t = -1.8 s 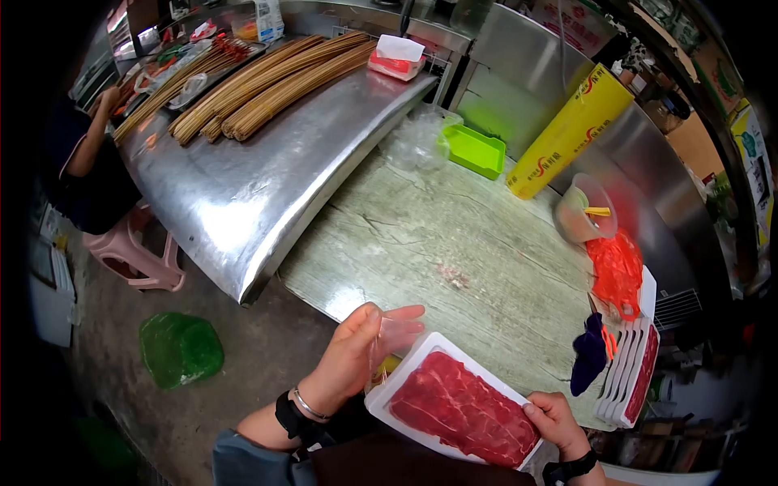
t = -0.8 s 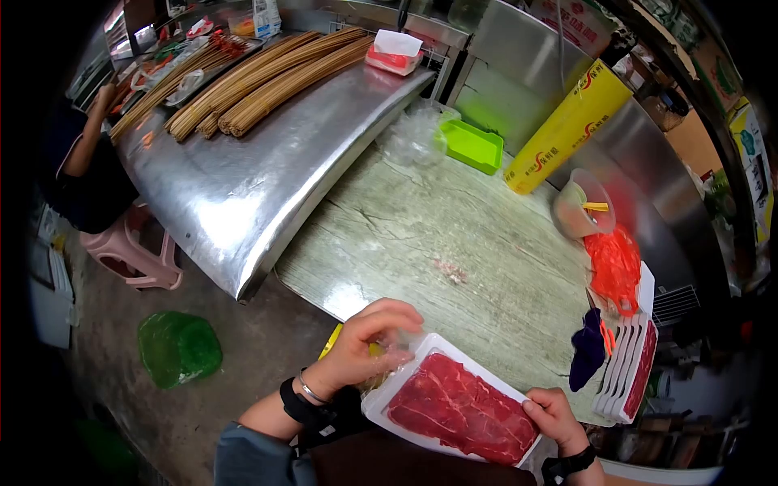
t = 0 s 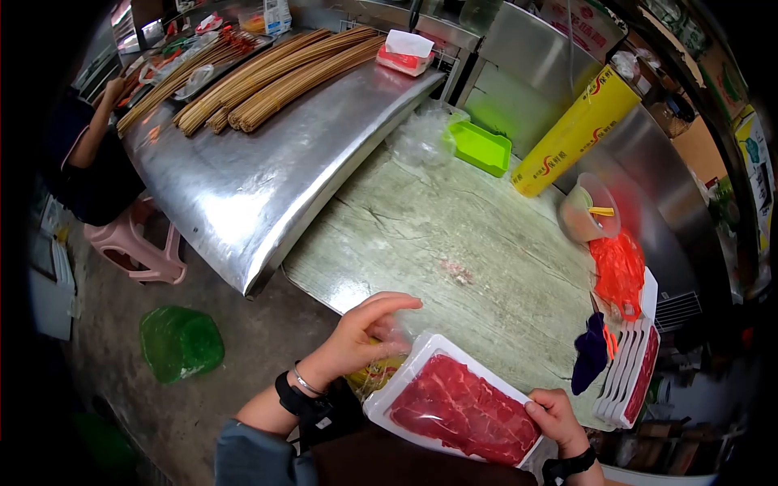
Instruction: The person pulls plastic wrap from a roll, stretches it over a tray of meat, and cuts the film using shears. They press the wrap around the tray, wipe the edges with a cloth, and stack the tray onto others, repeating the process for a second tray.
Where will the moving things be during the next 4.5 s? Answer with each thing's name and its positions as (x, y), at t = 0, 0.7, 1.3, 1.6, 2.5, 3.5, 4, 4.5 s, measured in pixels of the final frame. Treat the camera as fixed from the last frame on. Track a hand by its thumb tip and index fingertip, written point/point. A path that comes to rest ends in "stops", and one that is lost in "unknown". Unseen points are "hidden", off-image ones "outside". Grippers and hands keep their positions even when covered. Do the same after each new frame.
white foam tray of sliced red meat: (458, 406) (458, 405) (459, 402) (459, 399) (457, 412) (472, 417) (462, 391) (481, 372)
dark purple cloth: (590, 354) (590, 354) (590, 354) (590, 354) (590, 354) (590, 354) (590, 335) (608, 307)
left hand: (401, 338)/(413, 306) (389, 311)/(399, 312) (397, 310)/(399, 332) (403, 304)/(405, 326) (455, 376)/(458, 374) (404, 347)/(413, 336) (387, 371)/(387, 334) (411, 346)/(406, 311)
right hand: (524, 405)/(527, 413) (522, 404)/(524, 412) (523, 405)/(524, 414) (524, 403)/(524, 412) (526, 408)/(530, 419) (529, 399)/(527, 404) (572, 339)/(590, 320) (594, 362)/(606, 348)

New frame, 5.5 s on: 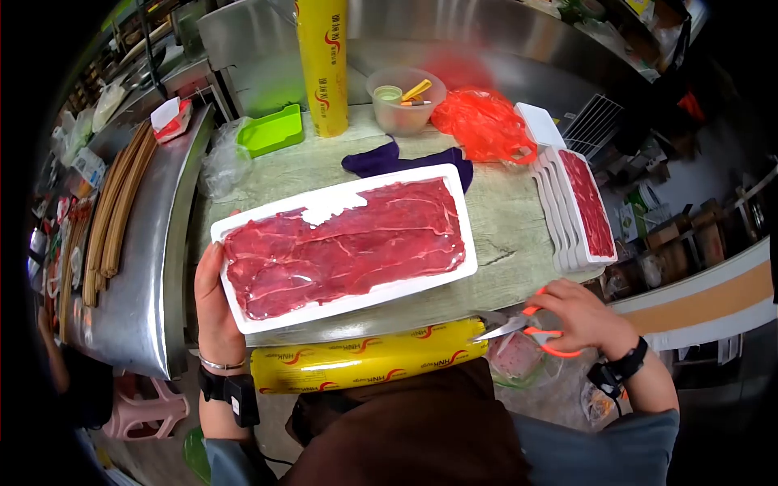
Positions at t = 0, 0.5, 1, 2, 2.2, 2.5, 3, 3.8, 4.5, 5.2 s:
white foam tray of sliced red meat: (345, 248) (333, 247) (281, 251) (263, 195) (261, 203) (253, 213) (279, 287) (311, 321) (328, 372) (320, 367)
orange-handled shears: (520, 324) (412, 354) (326, 365) (346, 296) stops
left hand: (220, 242)/(244, 213) (215, 245)/(235, 220) (193, 250)/(210, 222) (131, 253)/(155, 220) (128, 259)/(156, 223) (131, 275)/(157, 239) (159, 322)/(185, 293) (207, 341)/(233, 325) (216, 357)/(229, 336) (226, 357)/(243, 340)
right hand: (545, 342)/(533, 306) (440, 369)/(421, 339) (349, 384)/(330, 345) (376, 299)/(358, 266) (406, 267)/(393, 223) (405, 243)/(394, 231) (486, 213)/(473, 218) (466, 218)/(467, 212) (383, 308)/(399, 298) (420, 244)/(371, 233)

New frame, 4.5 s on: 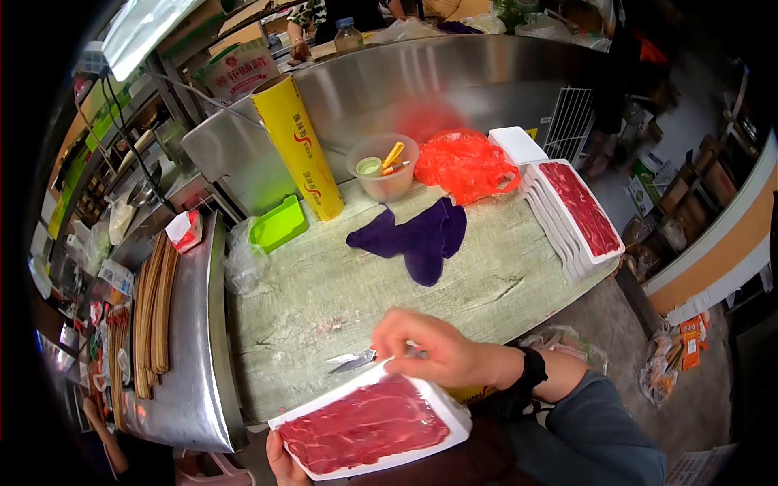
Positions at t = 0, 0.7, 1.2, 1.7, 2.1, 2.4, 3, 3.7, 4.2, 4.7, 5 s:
white foam tray of sliced red meat: (367, 424) (368, 424) (378, 423) (386, 420) (370, 411) (334, 387) (330, 382) (312, 447) (318, 462) (321, 431) (395, 407)
left hand: (272, 427)/(280, 409) (281, 427)/(294, 411) (287, 425)/(297, 407) (282, 421)/(292, 400) (287, 397)/(301, 378) (259, 374)/(290, 351) (319, 407)/(321, 401) (303, 395)/(303, 387) (329, 400)/(340, 406) (305, 363)/(318, 348) (290, 392)/(309, 349)
right hand: (388, 368)/(398, 357) (401, 314)/(367, 311) (383, 322)/(373, 331) (385, 338)/(383, 336) (410, 364)/(423, 362) (434, 313)/(441, 334) (457, 300)/(462, 321) (456, 348)/(480, 356) (447, 368)/(473, 367) (449, 342)/(469, 350) (444, 351)/(459, 356)

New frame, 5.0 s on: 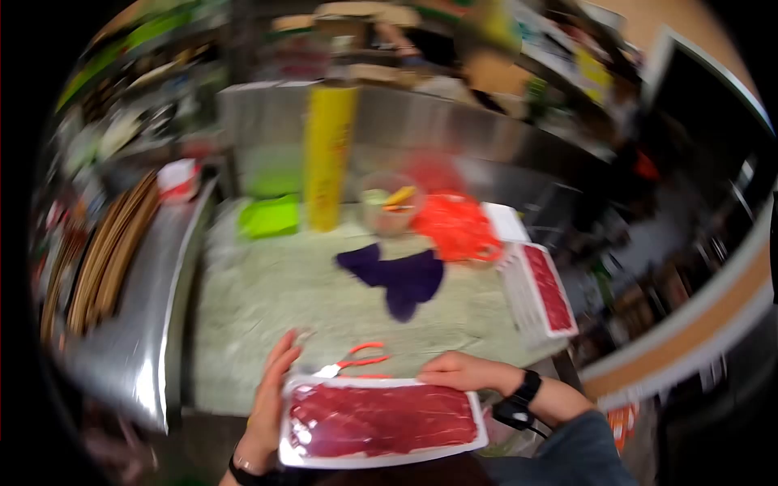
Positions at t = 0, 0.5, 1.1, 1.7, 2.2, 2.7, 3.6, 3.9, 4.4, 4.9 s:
white foam tray of sliced red meat: (383, 419) (415, 424) (478, 353) (556, 281) stops
yellow roll of plastic wrap: (352, 431) (352, 431) (352, 431) (352, 431) (352, 431) (352, 431) (414, 317) (424, 202) (290, 172) (289, 165)
orange-handled shears: (344, 366) (344, 366) (344, 366) (344, 366) (344, 366) (344, 366) (344, 366) (346, 374) (233, 283) (239, 277)
left hand: (282, 386)/(303, 349) (385, 383)/(391, 378) (328, 338)/(340, 326) (256, 393)/(266, 392) (252, 392)/(262, 392) (252, 406)/(253, 405) (246, 373)/(216, 323) (337, 379)/(334, 361) (230, 300)/(226, 296) (283, 318)/(275, 283)
right hand: (421, 380)/(429, 388) (449, 387)/(453, 399) (523, 349)/(515, 355) (582, 292)/(571, 303) (578, 294)/(570, 305) (587, 299)/(587, 294) (436, 444)/(405, 380) (367, 315)/(361, 265) (276, 233)/(302, 196) (354, 285)/(362, 246)

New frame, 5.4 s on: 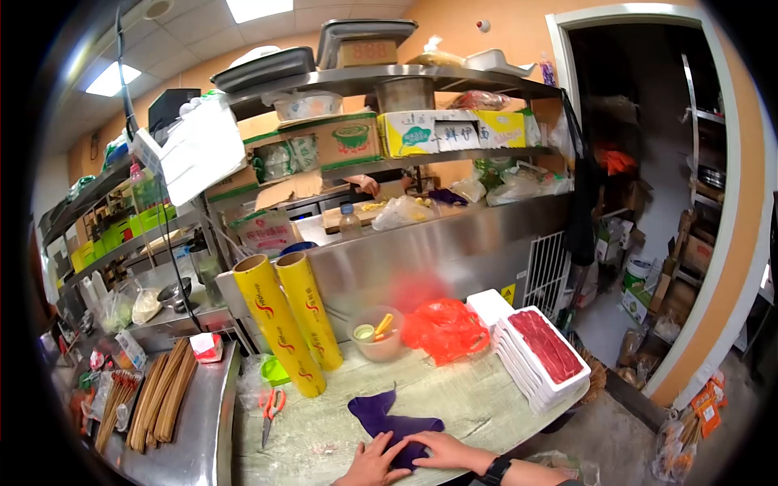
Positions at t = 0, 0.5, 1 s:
dark purple cloth: (395, 425) (373, 399) (373, 399)
left hand: (409, 472)/(403, 438) (456, 405)/(449, 394) (513, 380)/(514, 383)
right hand: (413, 461)/(409, 439) (611, 340)/(593, 347) (576, 352)/(555, 359)

